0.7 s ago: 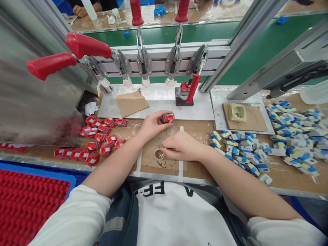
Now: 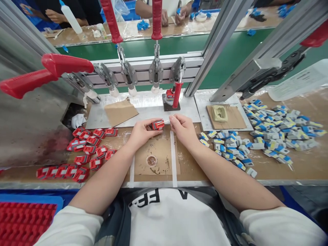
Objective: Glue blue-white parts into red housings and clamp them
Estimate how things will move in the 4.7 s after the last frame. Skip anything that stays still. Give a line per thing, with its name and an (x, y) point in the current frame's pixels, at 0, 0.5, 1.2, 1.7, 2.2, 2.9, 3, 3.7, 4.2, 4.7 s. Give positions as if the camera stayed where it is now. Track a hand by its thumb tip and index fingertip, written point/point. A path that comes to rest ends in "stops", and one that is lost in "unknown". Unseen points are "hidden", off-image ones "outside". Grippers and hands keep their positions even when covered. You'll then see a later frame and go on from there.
red plastic housing: (158, 125) (158, 125) (155, 124) (156, 120) (155, 121) (154, 121) (156, 119) (159, 123) (166, 121) (158, 108)
thin wooden glue stick: (166, 123) (166, 124) (151, 160) stops
blue-white plastic part: hidden hidden hidden hidden (177, 135) (173, 114) (171, 115) (167, 122) hidden hidden
left hand: (164, 132)/(162, 121) (163, 132)/(162, 121) (162, 129)/(160, 119) (163, 127)/(160, 115) (161, 127)/(158, 116) (159, 126)/(157, 113) (159, 126)/(157, 110) (163, 130)/(161, 118) (169, 128)/(169, 118) (164, 113)/(160, 105)
right hand: (169, 116)/(174, 127) (168, 116)/(176, 127) (149, 159)/(160, 160) (201, 136)/(206, 137) (180, 137)/(173, 135) (176, 113)/(170, 108) (174, 115)/(169, 110) (166, 125)/(162, 117) (167, 121)/(166, 110) (183, 101)/(181, 101)

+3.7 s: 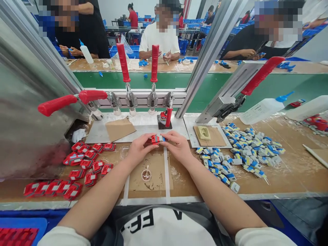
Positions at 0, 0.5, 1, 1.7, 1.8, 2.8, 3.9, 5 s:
red plastic housing: (155, 139) (161, 138) (154, 126) (166, 117) stops
red-handled toggle clamp lever: (169, 118) (169, 118) (169, 118) (178, 114) (177, 112) (174, 122) (167, 117) (169, 117)
left hand: (158, 145)/(157, 135) (163, 143)/(163, 135) (159, 131)/(156, 124) (167, 122)/(165, 116) stops
right hand: (161, 141)/(158, 134) (162, 138)/(161, 128) (174, 122)/(173, 121) (182, 116)/(180, 112) (183, 115)/(181, 111) (174, 122)/(167, 121) (162, 131)/(161, 132) (144, 172)/(156, 175)

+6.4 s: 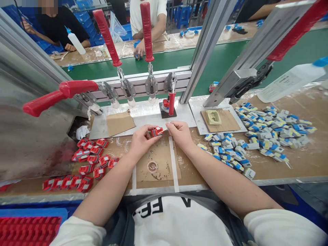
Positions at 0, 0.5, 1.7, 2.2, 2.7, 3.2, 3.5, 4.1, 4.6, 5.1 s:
red plastic housing: (156, 132) (155, 130) (159, 136) (157, 135) (156, 135) (150, 128) (149, 128) (154, 130) stops
thin wooden glue stick: (163, 131) (155, 160) (163, 132) (164, 132) (163, 133) (153, 165) stops
blue-white plastic part: hidden hidden hidden hidden hidden hidden hidden (180, 130) (167, 123) (163, 128)
left hand: (160, 136)/(157, 129) (159, 135)/(157, 128) (163, 141)/(159, 134) (162, 140)/(157, 133) (161, 140)/(157, 134) (156, 132)/(152, 125) (156, 130)/(150, 123) (159, 136)/(156, 126) stops
right hand: (166, 123)/(175, 133) (155, 151)/(170, 153) (166, 124)/(177, 133) (168, 124)/(178, 133) (168, 124)/(178, 133) (150, 160)/(165, 161) (172, 147)/(178, 145) (179, 131)/(174, 126) (168, 126)/(164, 118) (166, 133)/(159, 125)

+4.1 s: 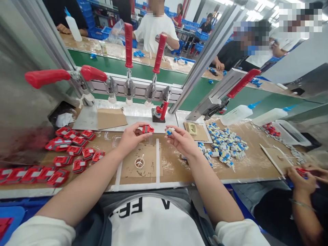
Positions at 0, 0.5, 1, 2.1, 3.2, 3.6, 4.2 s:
red plastic housing: (147, 129) (145, 128) (146, 129) (151, 133) (160, 124) (152, 116) (158, 112)
blue-white plastic part: (170, 132) (161, 125) (157, 128) (154, 133) hidden hidden hidden
red-handled toggle clamp lever: (164, 111) (164, 111) (164, 111) (164, 111) (164, 111) (167, 109) (174, 107)
left hand: (152, 135)/(149, 127) (150, 134)/(148, 125) (151, 135)/(148, 126) (149, 135)/(149, 130) (162, 130)/(157, 121) (155, 121)/(153, 115) (162, 114)/(159, 110)
right hand: (170, 132)/(165, 129) (161, 127)/(158, 121) (158, 132)/(154, 125) (156, 127)/(152, 131) (164, 121)/(157, 132) (166, 118)/(169, 118) (178, 113)/(175, 107)

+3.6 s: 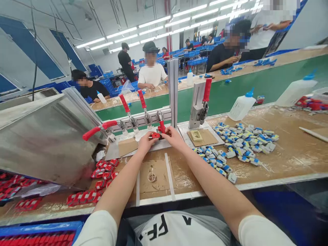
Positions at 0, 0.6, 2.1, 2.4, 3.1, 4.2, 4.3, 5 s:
red plastic housing: (155, 135) (161, 131) stops
red plastic housing: hidden hidden hidden hidden (132, 153) (155, 151) stops
thin wooden glue stick: (152, 174) (152, 174) (152, 174) (152, 174) (151, 174) (159, 147) (159, 148) (155, 157)
left hand: (158, 139)/(156, 134) (165, 131)/(162, 128) (165, 133)/(162, 126) (150, 148)/(148, 145) (136, 156)/(133, 152) (160, 156)/(157, 149) (160, 157)/(157, 149) (158, 156)/(154, 148)
right hand: (162, 134)/(166, 133) (163, 129)/(163, 124) (161, 138)/(161, 140) (162, 137)/(162, 139) (151, 174)/(158, 175) (160, 143)/(167, 148) (160, 143)/(166, 149) (155, 153)/(164, 156)

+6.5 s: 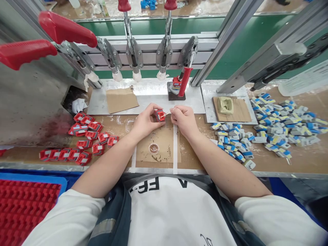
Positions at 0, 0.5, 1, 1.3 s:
red plastic housing: (160, 115) (159, 115) (155, 113) (153, 109)
thin wooden glue stick: (167, 114) (165, 117) (160, 129) (154, 145)
left hand: (165, 124)/(161, 112) (165, 123)/(161, 111) (163, 120)/(158, 109) (162, 115)/(156, 106)
right hand: (169, 108)/(179, 118) (170, 111)/(177, 121) (163, 125)/(176, 131) (152, 145)/(164, 144)

